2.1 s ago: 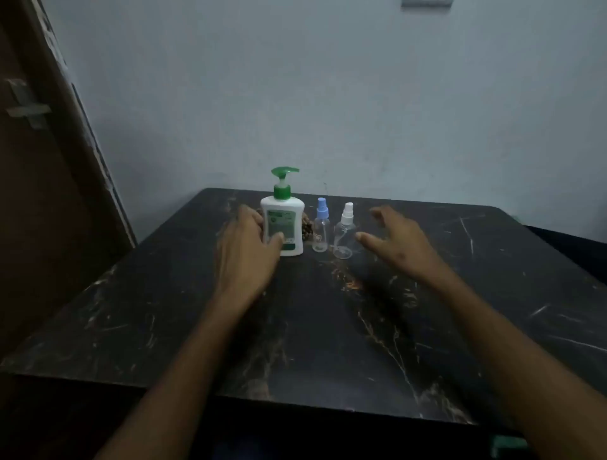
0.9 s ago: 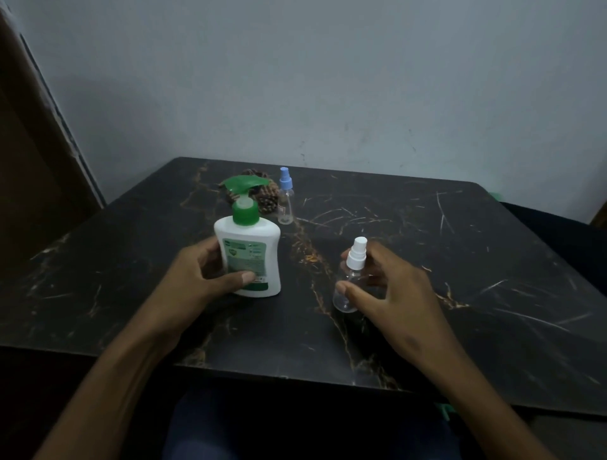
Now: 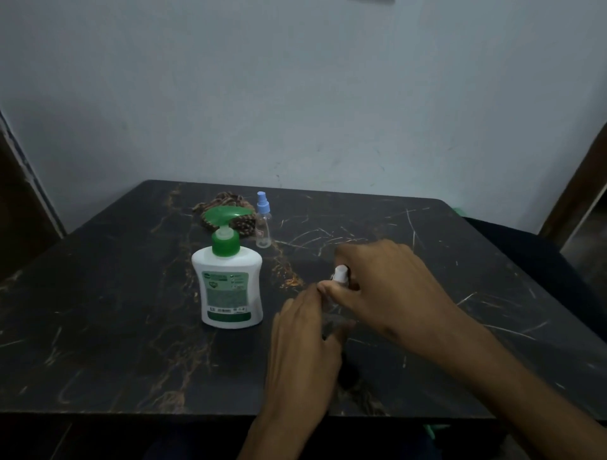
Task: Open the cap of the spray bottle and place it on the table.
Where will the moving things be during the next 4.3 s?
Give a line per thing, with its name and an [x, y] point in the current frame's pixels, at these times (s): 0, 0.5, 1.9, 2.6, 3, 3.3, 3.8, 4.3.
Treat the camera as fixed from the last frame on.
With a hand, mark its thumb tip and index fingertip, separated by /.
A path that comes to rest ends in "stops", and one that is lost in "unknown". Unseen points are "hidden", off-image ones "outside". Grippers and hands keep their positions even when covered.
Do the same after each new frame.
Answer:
small clear plastic bottle: [332, 317] [335, 318] [334, 319] [336, 311] [347, 311] [345, 310] [339, 311] [336, 313]
white spray cap with tube: [340, 276] [346, 277] [343, 281] [346, 152] [273, 183] [281, 199] [324, 260] [321, 268]
left hand: [350, 318]/[345, 295] [351, 327]/[345, 294] [347, 325]/[338, 292] [350, 323]/[339, 287] [354, 342]/[339, 309] [350, 350]/[327, 307] [353, 322]/[342, 288] [351, 327]/[340, 291]
right hand: [318, 278]/[343, 281] [324, 279]/[337, 283] [323, 282]/[313, 277] [350, 163]/[342, 152] [274, 187]/[277, 184] [278, 200]/[280, 200] [327, 261]/[327, 257] [322, 267]/[320, 261]

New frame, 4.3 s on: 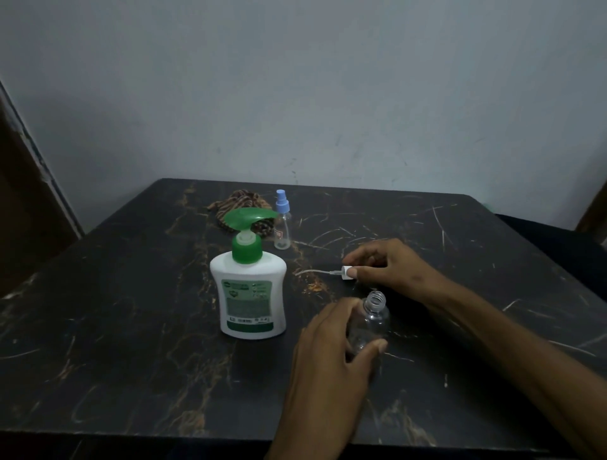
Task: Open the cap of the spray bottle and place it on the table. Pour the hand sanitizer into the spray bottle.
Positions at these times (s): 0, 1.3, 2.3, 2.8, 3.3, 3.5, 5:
small clear plastic bottle: [369, 325] [324, 280] [303, 249] [304, 247] [304, 250] [307, 252] [301, 252]
white spray cap with tube: [349, 273] hidden [358, 296] stops
left hand: [386, 341]/[373, 300] [203, 89]/[220, 106] [261, 201]/[271, 206] [273, 197]/[268, 211] [257, 189]/[268, 202] [261, 195]/[274, 209] [301, 182]/[297, 212]
right hand: [348, 271]/[345, 263] [317, 292]/[324, 274] [294, 277]/[309, 230] [308, 279]/[325, 240] [303, 282]/[327, 254] [312, 280]/[324, 257] [304, 282]/[317, 257]

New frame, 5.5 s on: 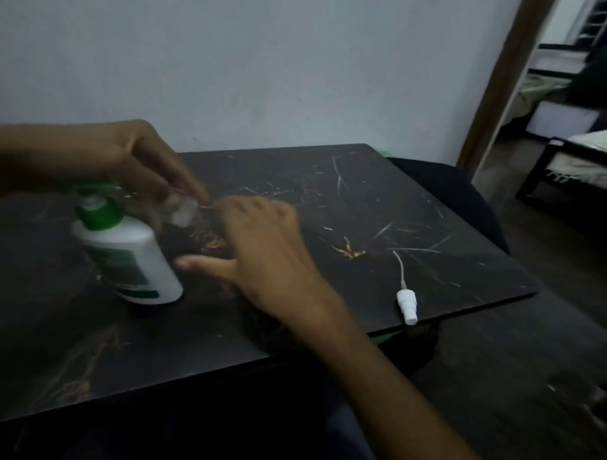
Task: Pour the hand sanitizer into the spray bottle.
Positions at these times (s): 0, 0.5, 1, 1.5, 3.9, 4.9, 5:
white sanitizer bottle with green pump: [126, 255] [125, 256] [125, 262] [126, 262] [139, 262] stops
small clear plastic bottle: [165, 204] [165, 204] [155, 195] [160, 192] [167, 199] [166, 203] [165, 206]
white spray cap with tube: [407, 305] [367, 231] [236, 188] [230, 196] hidden hidden hidden

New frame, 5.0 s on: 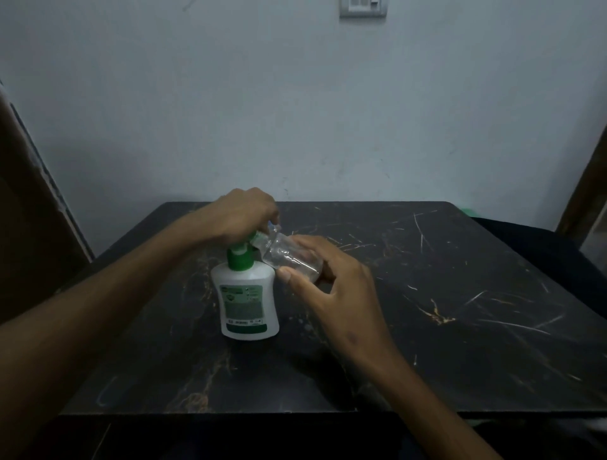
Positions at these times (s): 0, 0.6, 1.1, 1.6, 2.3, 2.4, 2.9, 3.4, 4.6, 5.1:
left hand: [265, 220]/[273, 225] [267, 222]/[279, 229] [267, 218]/[276, 227] [268, 216]/[278, 225] [268, 218]/[278, 225] [269, 218]/[280, 225] [270, 218]/[281, 231] [274, 216]/[284, 233] stops
right hand: [284, 268]/[288, 237] [286, 278]/[298, 253] [286, 277]/[293, 252] [287, 275]/[292, 255] [285, 278]/[290, 254] [286, 276]/[292, 253] [286, 291]/[303, 261] [289, 288]/[296, 262] [287, 292]/[301, 257] [287, 292]/[300, 257]

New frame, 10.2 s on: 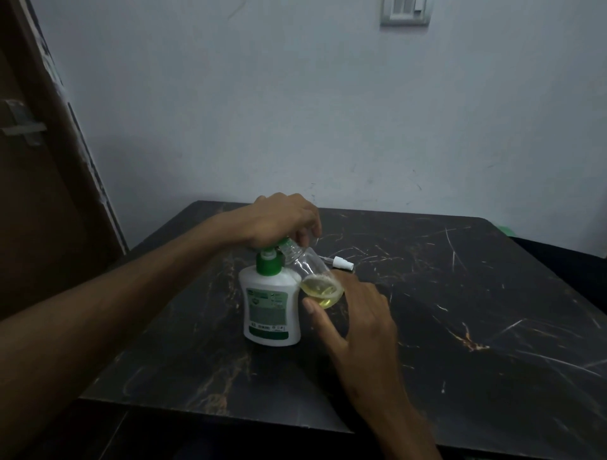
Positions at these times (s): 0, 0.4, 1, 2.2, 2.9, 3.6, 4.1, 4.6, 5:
left hand: [312, 220]/[319, 241] [314, 220]/[320, 239] [316, 217]/[319, 235] [316, 217]/[321, 236] [308, 218]/[295, 235] [315, 209]/[295, 237] [308, 202]/[295, 219] [304, 208]/[292, 225] [299, 210]/[289, 225]

